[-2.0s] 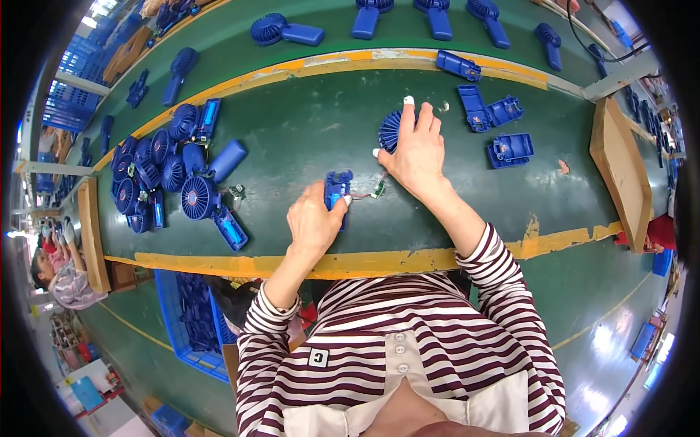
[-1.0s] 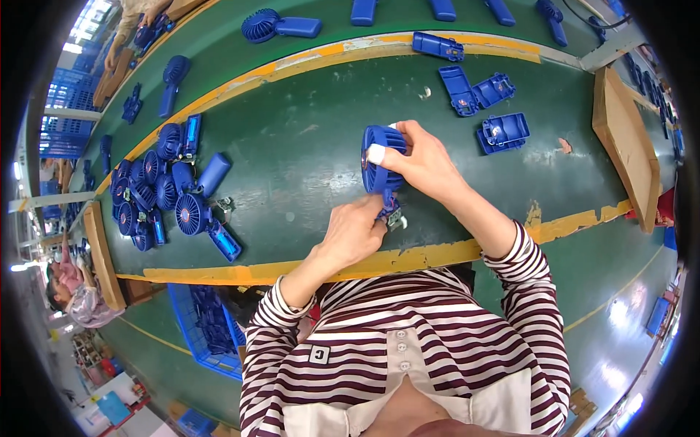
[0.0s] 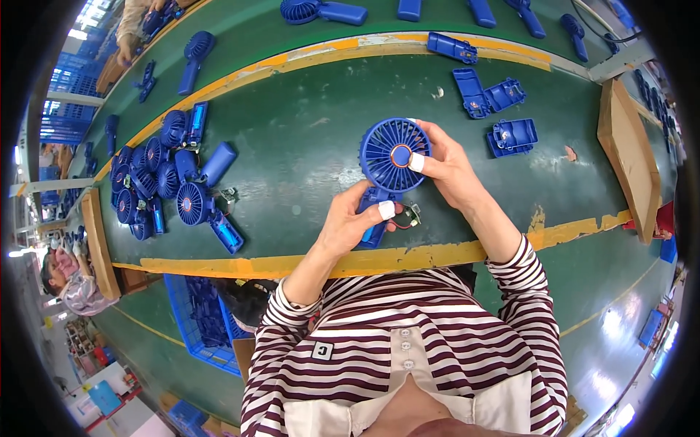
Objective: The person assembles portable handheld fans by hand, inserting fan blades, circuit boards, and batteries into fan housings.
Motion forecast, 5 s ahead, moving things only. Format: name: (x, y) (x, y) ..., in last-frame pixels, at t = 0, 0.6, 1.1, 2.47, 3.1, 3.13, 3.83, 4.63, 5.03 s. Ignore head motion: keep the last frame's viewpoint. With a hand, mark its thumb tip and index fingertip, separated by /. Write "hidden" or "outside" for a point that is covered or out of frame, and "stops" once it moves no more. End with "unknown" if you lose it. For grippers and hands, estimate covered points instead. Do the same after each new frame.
blue handheld fan: (386, 184) (363, 168) (369, 169) (361, 173) (383, 170) (383, 170) (382, 176) stops
left hand: (389, 207)/(392, 188) (365, 183)/(374, 183) (369, 180)/(377, 178) (354, 174)/(370, 185) (372, 191)/(390, 191) (372, 190)/(390, 189) (377, 193)/(392, 193) (372, 187)/(389, 183) (368, 185)/(394, 182)
right hand: (411, 158)/(405, 125) (399, 161)/(394, 147) (392, 188)/(391, 181) (417, 193)/(415, 186) (384, 217)/(379, 204) (384, 218)/(378, 205) (392, 207)/(389, 195) (405, 207)/(401, 199) (409, 190)/(404, 184)

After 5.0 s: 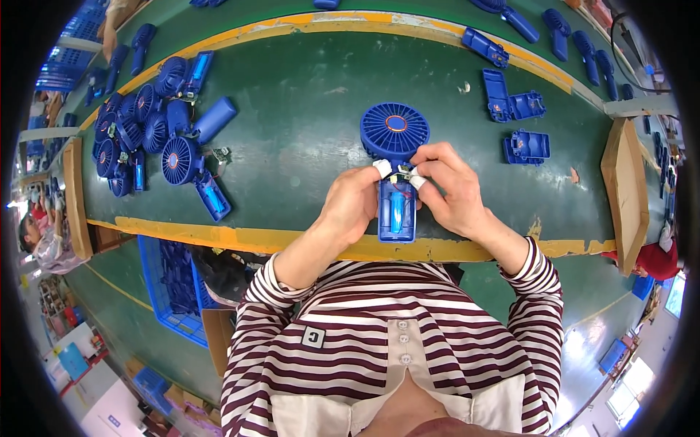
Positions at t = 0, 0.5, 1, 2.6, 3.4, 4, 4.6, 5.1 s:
blue handheld fan: (395, 164) (394, 166) (395, 168) (394, 167) (394, 167) (380, 155) (380, 155) (383, 160)
left hand: (380, 167)/(407, 168) (377, 172)/(392, 175) (384, 171)/(398, 178) (394, 187)/(402, 183) (381, 170)/(393, 175) (389, 172)/(392, 163) (388, 171)/(392, 161) (392, 176)/(394, 163)
right hand: (423, 181)/(421, 173) (420, 187)/(415, 179) (423, 191)/(417, 181) (415, 203)/(415, 191) (412, 193)/(411, 187) (419, 190)/(410, 165) (429, 200)/(421, 166) (427, 203)/(416, 174)

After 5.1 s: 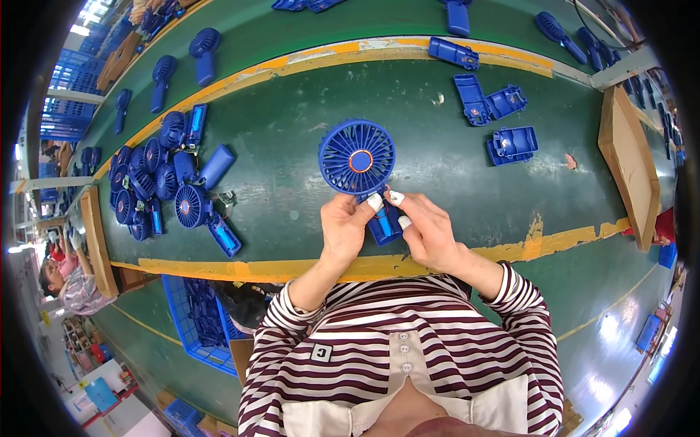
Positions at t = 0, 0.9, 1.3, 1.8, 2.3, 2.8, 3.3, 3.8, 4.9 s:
blue handheld fan: (366, 186) (372, 183) (370, 186) (374, 190) (374, 187) (373, 185) (375, 184) (373, 186) (374, 167)
blue handle cover: (514, 142) (507, 145) (445, 185) (437, 191) (392, 218) (388, 216) (389, 216) (392, 221) (389, 209)
left hand: (378, 199)/(379, 187) (379, 193)/(385, 187) (375, 199)/(383, 190) (376, 198)/(389, 193) (362, 187)/(388, 187) (362, 186)/(388, 186) (386, 191)/(396, 193) (381, 192)/(388, 190) (380, 186)/(393, 168)
right hand: (415, 220)/(396, 194) (527, 152)/(514, 130) (451, 205)/(455, 161) (447, 216)/(454, 182) (402, 239)/(409, 199) (396, 237)/(404, 198) (392, 236)/(401, 202) (389, 228)/(394, 221) (390, 211)/(384, 211)

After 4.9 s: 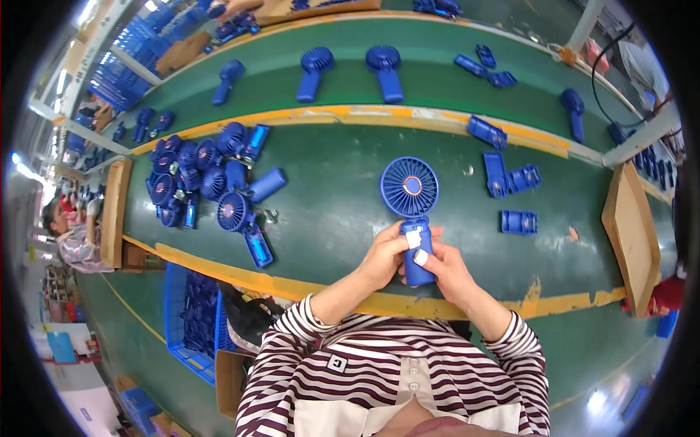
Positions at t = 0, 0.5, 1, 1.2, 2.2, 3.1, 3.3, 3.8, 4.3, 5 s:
blue handheld fan: (413, 215) (287, 66) (328, 62) stops
blue handheld fan: (243, 224) (243, 224) (243, 224) (243, 224) (243, 224) (248, 219) (263, 220) (366, 223) (379, 221) (387, 230)
blue handle cover: (418, 251) (286, 76) (329, 77) stops
blue handle cover: (471, 66) (471, 66) (490, 68) (494, 79) (483, 212) (495, 217) (488, 225) stops
blue handle cover: (486, 56) (486, 56) (504, 65) (512, 78) (493, 176) (497, 179) (494, 188) stops
blue handle cover: (501, 80) (501, 80) (501, 80) (501, 80) (486, 154) (472, 193) stops
left hand: (413, 233)/(424, 221) (288, 89)/(269, 81) (327, 66)/(317, 50) (410, 79)/(411, 64) (477, 152)/(481, 143) (253, 205)/(221, 197) (253, 208)/(236, 197) (347, 203)/(337, 179) (362, 250)/(359, 234) (385, 241)/(390, 240)
right hand: (417, 255)/(409, 255) (511, 110)/(517, 98) (495, 83)/(500, 71) (501, 92)/(504, 81) (499, 208)/(493, 185) (524, 229)/(509, 194) (518, 225)/(506, 196) (383, 211)/(395, 167) (389, 207)/(406, 173) (405, 219)/(416, 183)

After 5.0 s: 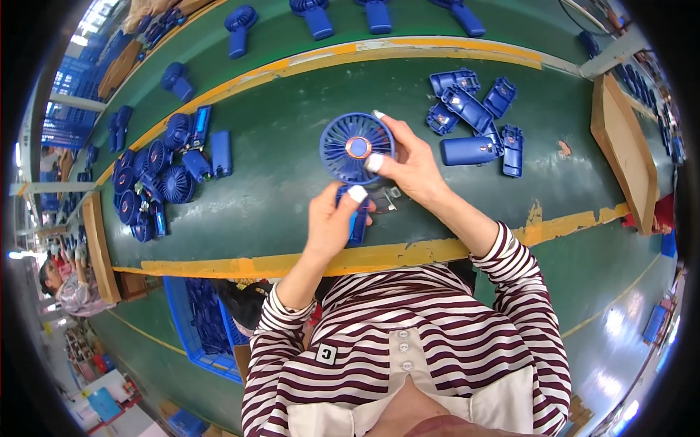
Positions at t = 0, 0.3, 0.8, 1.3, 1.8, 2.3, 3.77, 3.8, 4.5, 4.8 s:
blue handheld fan: (355, 177) (355, 168) (396, 155) (373, 181) (362, 174) (359, 178) (357, 185) (358, 185) (365, 187) (365, 188)
left hand: (356, 189)/(362, 188) (349, 176)/(363, 181) (375, 197)/(387, 208) (367, 190)/(384, 192) (364, 187)/(377, 181) (356, 182)/(377, 176) (372, 195)/(383, 194) (376, 198)/(384, 196) (383, 206)/(387, 200) (381, 205)/(387, 201)
right hand: (372, 160)/(378, 119) (400, 186)/(400, 169) (382, 206)/(376, 198) (397, 210)/(394, 202) (393, 204)/(389, 197) (396, 183)/(389, 179) (397, 206)/(387, 192) (396, 207)/(387, 193) (399, 216)/(389, 200) (399, 217)/(389, 201)

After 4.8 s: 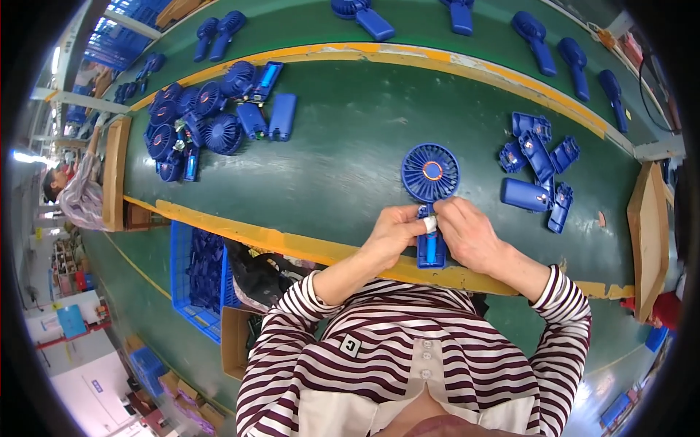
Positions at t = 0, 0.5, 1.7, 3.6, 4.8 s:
blue handheld fan: (430, 201) (428, 201) (420, 187) (434, 200) (437, 197)
blue handle cover: (537, 156) (537, 156) (537, 156) (469, 216) (442, 229)
left hand: (432, 220)/(437, 217) (426, 218)/(432, 216) (425, 203)/(429, 195) (435, 214)/(444, 207) (439, 204)/(448, 207)
right hand: (445, 236)/(442, 218) (443, 231)/(441, 218) (449, 217)/(445, 194) (465, 234)/(483, 198) (439, 246)/(457, 215)

